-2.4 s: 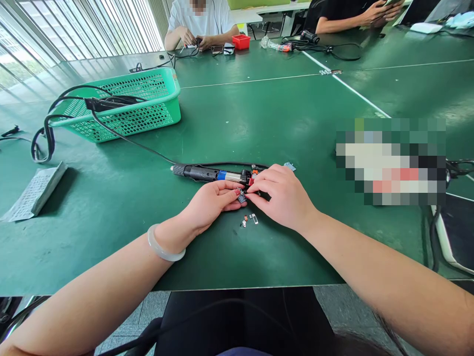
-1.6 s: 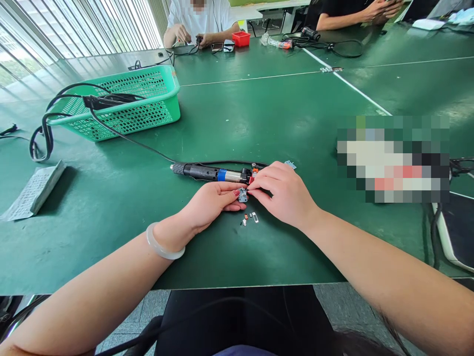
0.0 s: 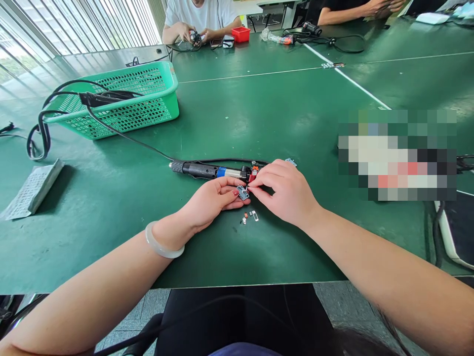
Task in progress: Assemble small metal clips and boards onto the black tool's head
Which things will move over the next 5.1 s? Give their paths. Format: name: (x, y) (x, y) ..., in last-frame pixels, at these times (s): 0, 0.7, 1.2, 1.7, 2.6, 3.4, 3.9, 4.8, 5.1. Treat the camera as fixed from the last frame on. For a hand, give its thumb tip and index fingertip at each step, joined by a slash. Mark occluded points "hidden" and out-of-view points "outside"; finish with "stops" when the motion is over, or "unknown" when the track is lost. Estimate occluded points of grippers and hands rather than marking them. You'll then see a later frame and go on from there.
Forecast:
left hand: (240, 192)/(244, 186) (240, 190)/(243, 188) (252, 203)/(246, 191) (243, 196)/(246, 193) (244, 194)/(254, 192) (246, 197)/(253, 185) stops
right hand: (253, 184)/(253, 192) (254, 185)/(252, 192) (253, 188)/(251, 195) (257, 202)/(250, 210) (253, 188)/(254, 192) (249, 194)/(254, 200) stops

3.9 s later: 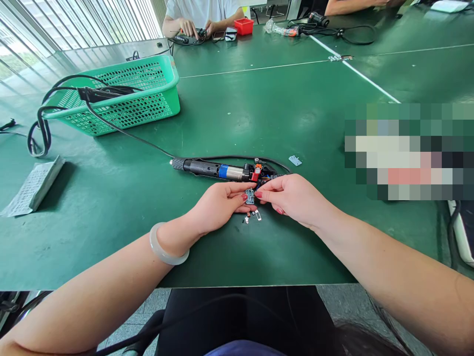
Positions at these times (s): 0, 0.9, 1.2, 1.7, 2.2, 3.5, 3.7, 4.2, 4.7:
small grey-blue switch board: (250, 197) (249, 195) (249, 195) (249, 195) (251, 194) (249, 186) stops
left hand: (250, 197)/(256, 184) (251, 196)/(254, 184) (252, 198)/(255, 184) (252, 197)/(255, 186) (255, 195)/(255, 186) (252, 185)/(250, 178) (250, 185)/(253, 177) (250, 189)/(252, 180) (250, 195)/(252, 181)
right hand: (254, 193)/(257, 201) (255, 193)/(254, 200) (255, 192)/(256, 201) (255, 192)/(255, 201) (257, 190)/(255, 199) (259, 190)/(258, 192) (256, 197)/(253, 200) (252, 214)/(247, 214) (256, 214)/(253, 216)

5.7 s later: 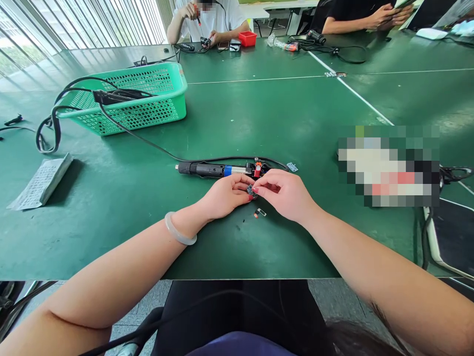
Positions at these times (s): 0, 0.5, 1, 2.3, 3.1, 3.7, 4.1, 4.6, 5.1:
left hand: (254, 199)/(256, 187) (254, 200)/(256, 188) (253, 195)/(253, 184) (253, 199)/(254, 186) (252, 197)/(255, 186) (251, 194)/(254, 186) (252, 193)/(255, 188) (255, 191)/(252, 189) (253, 189)/(254, 185)
right hand: (254, 189)/(254, 192) (256, 189)/(251, 193) (255, 194)/(251, 196) (260, 188)/(255, 194) (262, 193)/(261, 197) (257, 205)/(257, 209) (257, 196)/(253, 199) (260, 197)/(257, 202) (261, 195)/(254, 198)

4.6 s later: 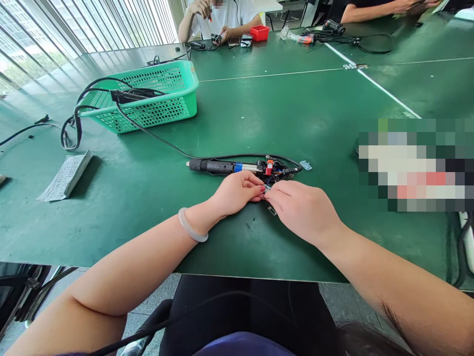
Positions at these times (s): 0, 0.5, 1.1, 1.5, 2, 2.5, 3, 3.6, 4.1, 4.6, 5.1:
small grey-blue switch board: (267, 188) (266, 188) (268, 190) (269, 190) (268, 188) (273, 192) (276, 193) (272, 194) stops
rectangular slotted metal clip: (273, 211) (273, 211) (273, 211) (273, 211) (273, 211) (273, 212) hidden hidden hidden hidden (271, 192)
left hand: (266, 189)/(263, 187) (264, 186)/(265, 183) (270, 188)/(266, 187) (269, 191)/(265, 187) (265, 188)/(263, 185) (273, 209)/(275, 205) (272, 206)/(271, 208) (266, 191)/(267, 193) (264, 190)/(264, 188) (264, 189)/(265, 189) (264, 191)/(268, 192)
right hand: (272, 195)/(268, 200) (273, 193)/(266, 196) (275, 193)/(269, 192) (274, 194)/(270, 182) (272, 193)/(271, 185) (278, 197)/(275, 193) stops

